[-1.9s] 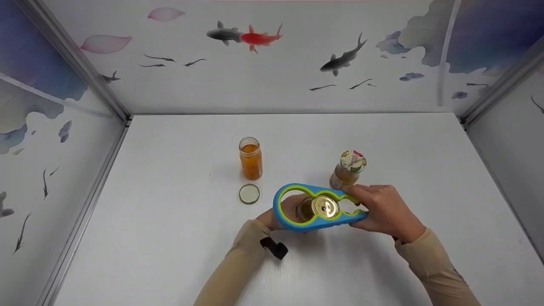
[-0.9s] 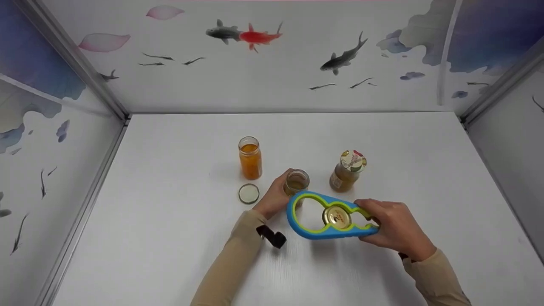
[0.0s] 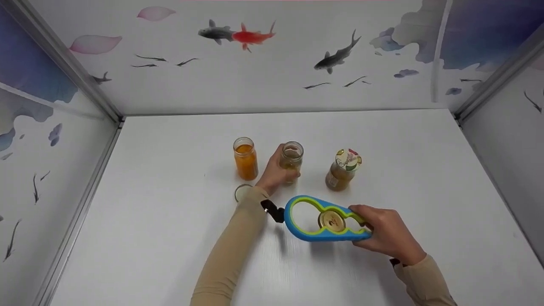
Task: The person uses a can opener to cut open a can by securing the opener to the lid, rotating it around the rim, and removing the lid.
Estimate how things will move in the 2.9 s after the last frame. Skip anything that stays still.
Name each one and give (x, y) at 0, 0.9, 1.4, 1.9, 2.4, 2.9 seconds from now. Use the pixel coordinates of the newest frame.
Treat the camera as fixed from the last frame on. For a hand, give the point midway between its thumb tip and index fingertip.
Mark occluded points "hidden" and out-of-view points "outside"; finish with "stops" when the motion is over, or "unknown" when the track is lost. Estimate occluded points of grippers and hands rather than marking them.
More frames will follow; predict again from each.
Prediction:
left hand: (301, 161) (300, 152) (296, 140) (279, 147) (277, 168) (282, 183)

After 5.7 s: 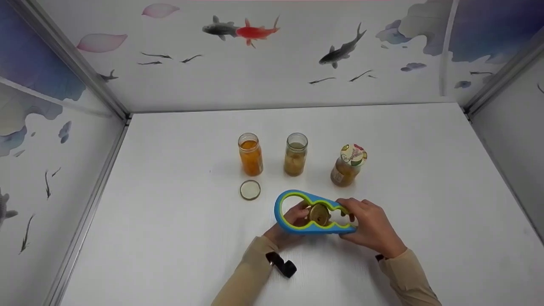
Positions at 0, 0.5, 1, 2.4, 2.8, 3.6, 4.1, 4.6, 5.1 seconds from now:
blue and green jar opener: (315, 213) (319, 212) (324, 210) (334, 209) (335, 209) (335, 211) (339, 208) (350, 202) (350, 207)
gold metal jar lid: (320, 214) (317, 212) (315, 210) (295, 195) hidden hidden hidden (293, 189) (293, 189)
right hand: (340, 220) (342, 219) (347, 219) (358, 219) (358, 219) (358, 221) (362, 218) (372, 215) (375, 218)

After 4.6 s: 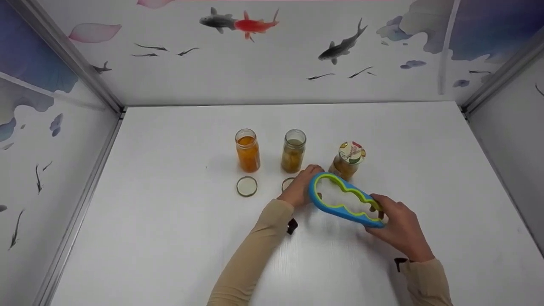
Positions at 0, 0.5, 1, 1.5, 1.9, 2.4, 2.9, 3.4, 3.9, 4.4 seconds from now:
blue and green jar opener: (347, 200) (347, 204) (368, 203) (393, 206) (400, 213) (405, 218) (404, 215) (396, 205) (385, 187) (361, 174)
labelled glass jar of amber fruit: (345, 166) (345, 166) (345, 164) (348, 164) (348, 163) (349, 162) (342, 167) (333, 165) (326, 171) (328, 176)
white fruit-patterned jar lid: (352, 152) (352, 152) (352, 152) (353, 152) (353, 151) (352, 152) (345, 156) (334, 153) (328, 161) (335, 165)
left hand: (328, 183) (337, 171) (345, 167) (350, 166) (353, 164) (354, 163) (347, 165) (342, 165) (336, 170) (338, 177)
right hand: (369, 213) (372, 216) (391, 218) (412, 223) (420, 232) (424, 237) (421, 235) (415, 224) (406, 205) (385, 190)

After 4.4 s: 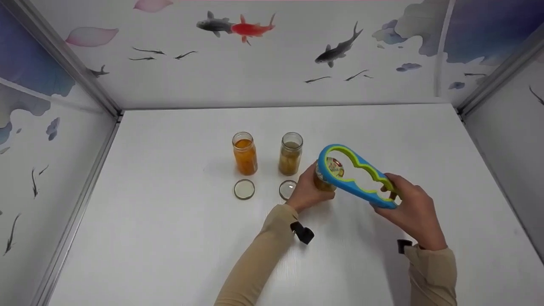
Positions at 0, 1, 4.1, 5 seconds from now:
blue and green jar opener: (358, 176) (332, 175) (339, 197) (371, 191)
labelled glass jar of amber fruit: (325, 178) (329, 190) hidden (332, 189)
white fruit-patterned jar lid: (332, 167) (334, 178) (344, 197) (374, 193)
right hand: (382, 192) (360, 186) (368, 202) (397, 204)

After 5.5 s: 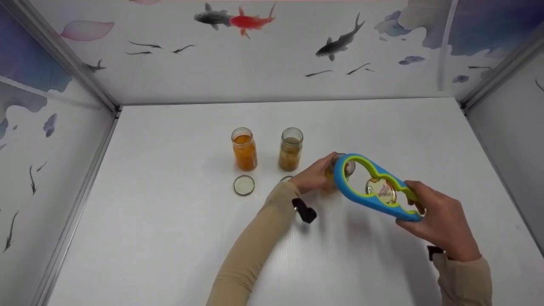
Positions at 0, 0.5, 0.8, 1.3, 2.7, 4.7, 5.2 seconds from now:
blue and green jar opener: (377, 188) (379, 190) (379, 189) (377, 191) (371, 196) (324, 209) (322, 210)
labelled glass jar of amber fruit: (339, 172) (342, 163) stops
white fruit-patterned jar lid: (381, 190) (383, 192) (383, 193) (380, 194) (374, 199) (330, 209) (326, 211)
left hand: (350, 175) (356, 164) (354, 162) (352, 155) (344, 155) unknown
right hand: (401, 203) (403, 205) (404, 205) (401, 206) (392, 211) (350, 217) (348, 217)

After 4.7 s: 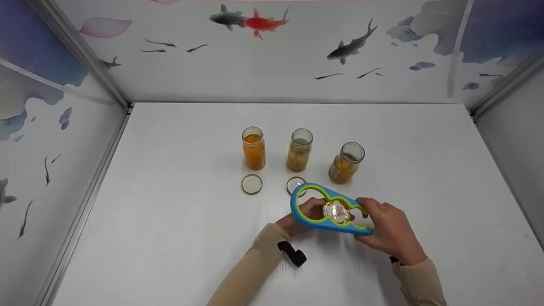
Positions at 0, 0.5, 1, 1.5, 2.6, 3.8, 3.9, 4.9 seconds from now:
blue and green jar opener: (332, 210) (329, 211) (327, 212) (339, 207) (362, 201) (366, 202) (370, 202) (384, 205)
white fruit-patterned jar lid: (337, 211) (333, 212) (332, 213) hidden (334, 210) (339, 201) stops
right hand: (357, 219) (355, 219) (353, 218) (362, 217) (385, 214) (388, 219) (390, 219) (404, 223)

